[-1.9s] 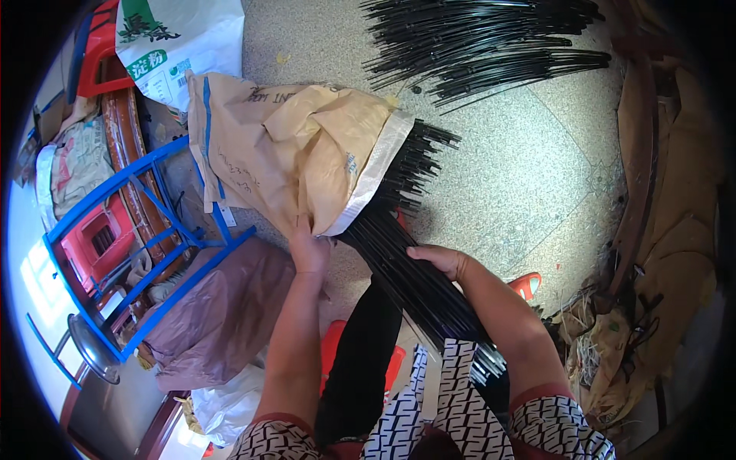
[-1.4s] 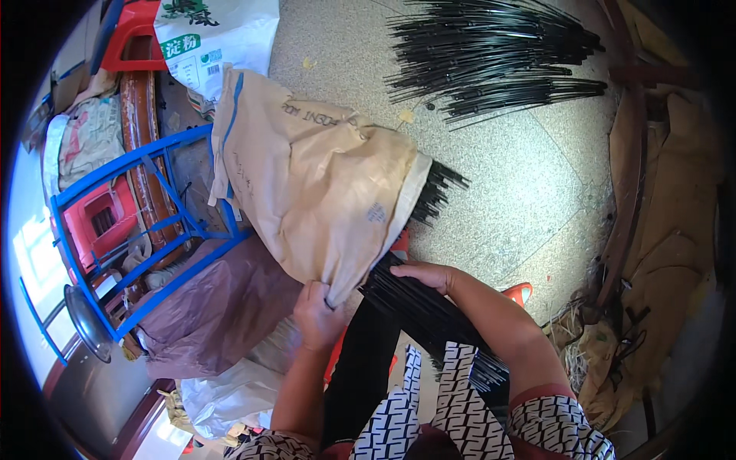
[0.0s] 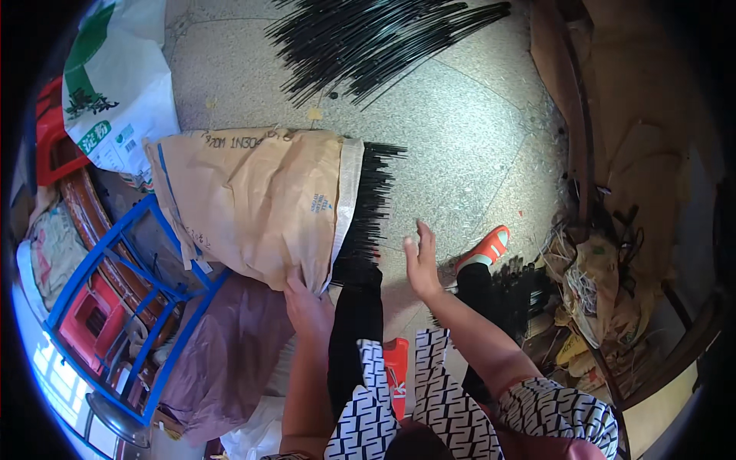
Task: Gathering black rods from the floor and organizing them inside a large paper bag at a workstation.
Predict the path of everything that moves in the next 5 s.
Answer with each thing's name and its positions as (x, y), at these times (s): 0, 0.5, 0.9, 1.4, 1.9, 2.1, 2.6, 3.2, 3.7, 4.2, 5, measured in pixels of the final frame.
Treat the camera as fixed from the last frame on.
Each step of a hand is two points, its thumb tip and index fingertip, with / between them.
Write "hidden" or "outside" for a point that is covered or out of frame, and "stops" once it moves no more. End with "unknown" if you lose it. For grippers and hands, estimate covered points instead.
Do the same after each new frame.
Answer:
large brown paper bag: (259, 205) (257, 205) (244, 184) (252, 192) (342, 187) (371, 187) (369, 188) (352, 182) (360, 193) (350, 179) (348, 165)
left hand: (323, 288)/(297, 269) (314, 241)/(290, 208) (286, 227)/(280, 213) (274, 238)/(272, 232) (360, 267)/(345, 259) (454, 232)/(441, 232) (435, 240)/(416, 230) (433, 207)/(424, 193) (466, 165)/(454, 154) (462, 153)/(443, 138) (445, 138)/(427, 144)
right hand: (394, 245)/(406, 224) (424, 268)/(427, 258) (474, 311)/(471, 300) (401, 354)/(410, 337) (375, 335)/(384, 315) (423, 299)/(436, 280) (395, 298)/(394, 282) (453, 341)/(485, 332) (471, 325)/(498, 320) (463, 323)/(490, 316) (466, 321)/(492, 312)

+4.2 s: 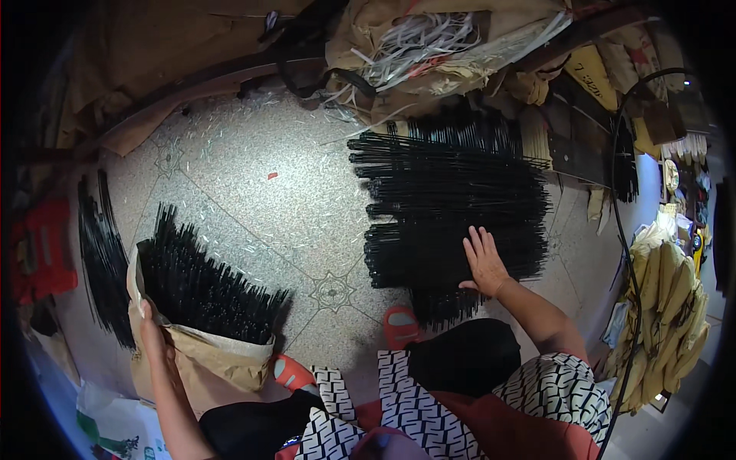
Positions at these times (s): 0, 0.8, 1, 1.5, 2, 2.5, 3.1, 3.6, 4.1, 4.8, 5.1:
large brown paper bag: (201, 362) (199, 355) (199, 356) (195, 367) (177, 402) (175, 420) (159, 408) (192, 400) (206, 379) stops
bundle of black rods: (451, 255) (447, 261) (446, 244) (435, 247) (419, 249) (295, 307) (239, 299) hidden hidden hidden hidden
bundle of black rods: (449, 167) (449, 167) (449, 167) (449, 167) (449, 167) (449, 167) (449, 167) (449, 167) (456, 166) (446, 183) (451, 180)
left hand: (141, 298)/(152, 295) (150, 294)/(164, 303) (149, 293)/(163, 300) (143, 304)/(159, 314) (168, 377)/(183, 374) (188, 389)/(199, 392) (186, 406)/(199, 410) (173, 375)/(183, 377) (169, 341)/(178, 345) (178, 338)/(185, 344) (176, 337)/(180, 347)
right hand: (460, 287)/(470, 238) (461, 280)/(459, 238) (458, 270)/(458, 227) (458, 268)/(444, 231) (463, 275)/(444, 236) (365, 309)/(313, 289) (193, 386)/(185, 383) (231, 338)/(199, 306) (474, 204)/(483, 144) (458, 228)/(470, 172) (458, 221)/(474, 171)

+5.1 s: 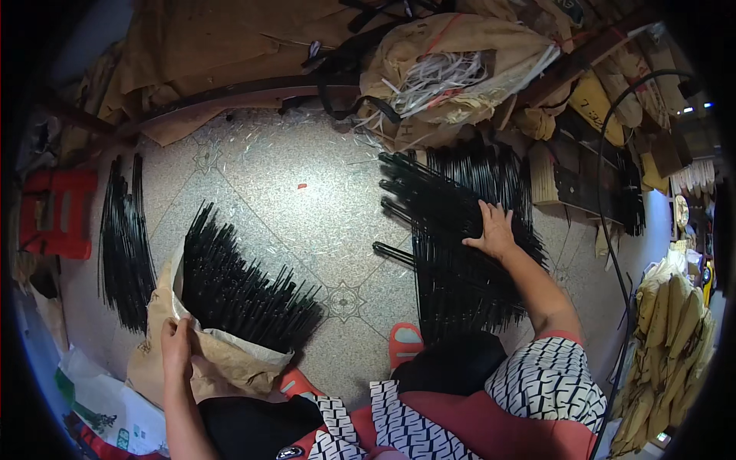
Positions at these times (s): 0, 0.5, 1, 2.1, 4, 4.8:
large brown paper bag: (205, 362) (206, 365) (196, 360) (173, 394) (202, 364) (181, 369)
bundle of black rods: (462, 207) (460, 213) (452, 222) (242, 275) hidden hidden
bundle of black rods: (449, 267) (449, 267) (449, 267) hidden (447, 264) (448, 241)
left hand: (184, 315)/(185, 327) (181, 324)/(183, 329) (188, 319)/(188, 322) (168, 341)/(171, 338) (166, 322)/(165, 321) (179, 325)/(175, 319)
right hand: (467, 246)/(483, 199) (464, 248)/(474, 202) (468, 246)/(472, 214) (229, 290)/(207, 279) (454, 301)/(467, 244) (473, 262)/(468, 241)

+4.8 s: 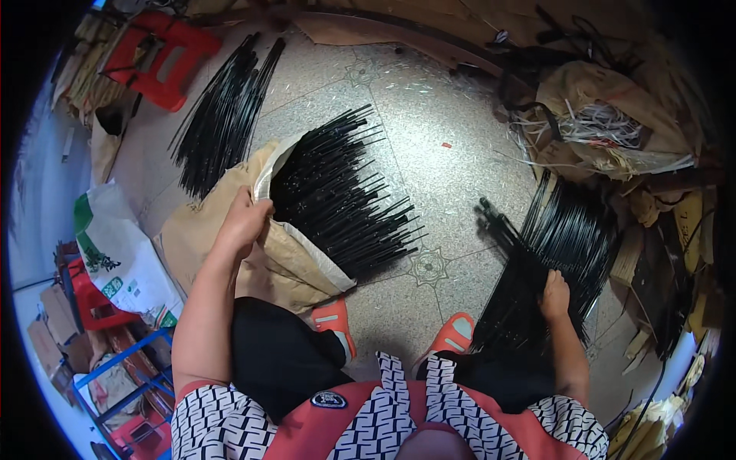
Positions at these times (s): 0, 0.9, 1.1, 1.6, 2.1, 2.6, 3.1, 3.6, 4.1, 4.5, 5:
large brown paper bag: (241, 247) (222, 253) (222, 246) (258, 249) (261, 241) (263, 243) (266, 245) (259, 247) (257, 251) (239, 242) (214, 265)
bundle of black rods: (531, 264) (316, 185) hidden hidden hidden hidden hidden hidden hidden hidden hidden
bundle of black rods: (545, 246) (545, 246) (545, 246) (545, 246) (530, 253) (539, 263) (536, 263) (541, 267) (555, 278) (554, 234) (416, 218)
left hand: (269, 203)/(265, 197) (250, 230)/(250, 219) (255, 233)/(255, 219) (255, 205)/(254, 198) (264, 197)/(262, 188) (259, 195)/(259, 192) (259, 194)/(260, 191) (262, 201)/(262, 194) (259, 208)/(259, 196) (265, 208)/(266, 200) (252, 245)/(254, 232)
right hand: (544, 293)/(550, 273) (293, 252)/(283, 230) (364, 127)/(384, 95) (315, 143)/(338, 131) (522, 260)/(563, 269) (523, 272)/(561, 273) (516, 276)/(555, 270) (522, 280)/(559, 270) (548, 302)/(580, 288) (558, 309)/(585, 253) (477, 215)/(427, 185)

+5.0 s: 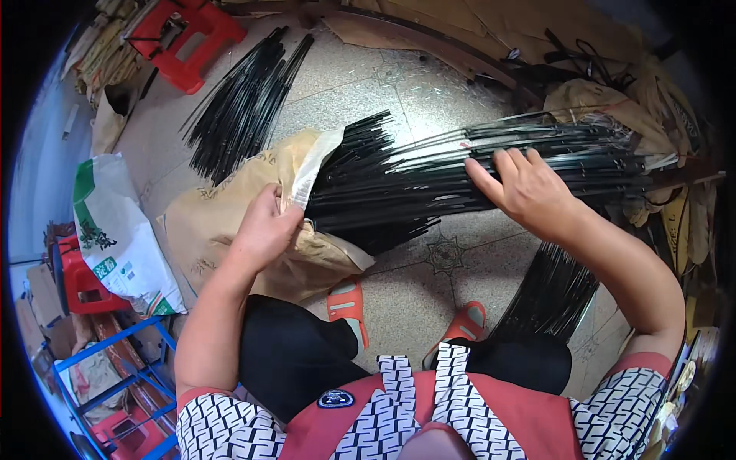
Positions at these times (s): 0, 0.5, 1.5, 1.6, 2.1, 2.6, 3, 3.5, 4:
large brown paper bag: (247, 228) (247, 222) (281, 211) (284, 211) (290, 209) (294, 207) (290, 216) (280, 210) (285, 204)
bundle of black rods: (471, 178) (450, 162) (412, 192) (416, 186) (424, 172) hidden hidden hidden hidden
left hand: (296, 207)/(293, 198) (313, 196)/(302, 195) (308, 172)/(294, 181) (305, 168)/(297, 184) (310, 164)/(306, 181) (299, 159)/(295, 164) (280, 168)/(267, 158) (292, 207)/(271, 176) (296, 179)/(285, 157)
right hand: (511, 186)/(474, 157) (401, 208)/(367, 189) (496, 137)/(478, 142) (470, 122)/(448, 128) (424, 139)/(427, 115) (352, 139)/(357, 142) (424, 142)/(433, 115) (562, 278)/(578, 293) (541, 270)/(567, 274)

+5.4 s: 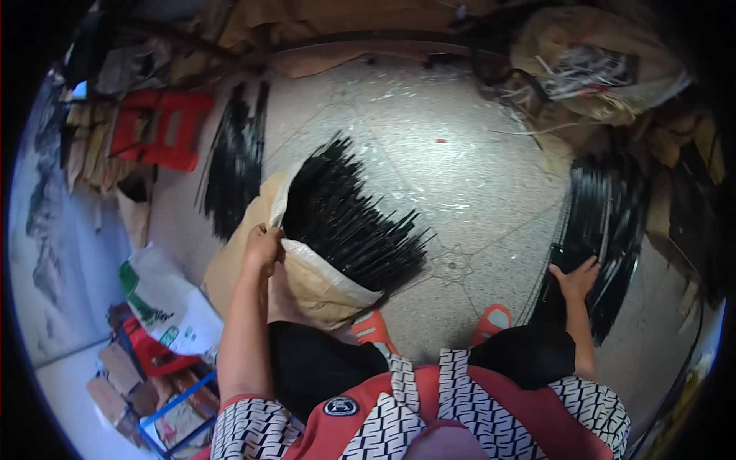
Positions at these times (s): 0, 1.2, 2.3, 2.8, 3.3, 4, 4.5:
large brown paper bag: (276, 264) (289, 279) (257, 289) (246, 289) (246, 287) stops
bundle of black rods: (575, 247) (561, 246) (353, 214) (330, 170) (315, 167) (318, 187) (291, 199)
left hand: (277, 230)/(277, 234) (262, 235)/(265, 232) (270, 223)/(272, 229) (266, 227)/(266, 231) (265, 227)/(265, 231) (261, 229)/(262, 232) (257, 228)/(258, 230)
right hand: (550, 267)/(594, 256) (548, 278)/(574, 260) (432, 196)/(375, 167) (382, 140)/(335, 140) (349, 152)/(312, 154) (365, 177)/(335, 165) (284, 232)/(285, 225)

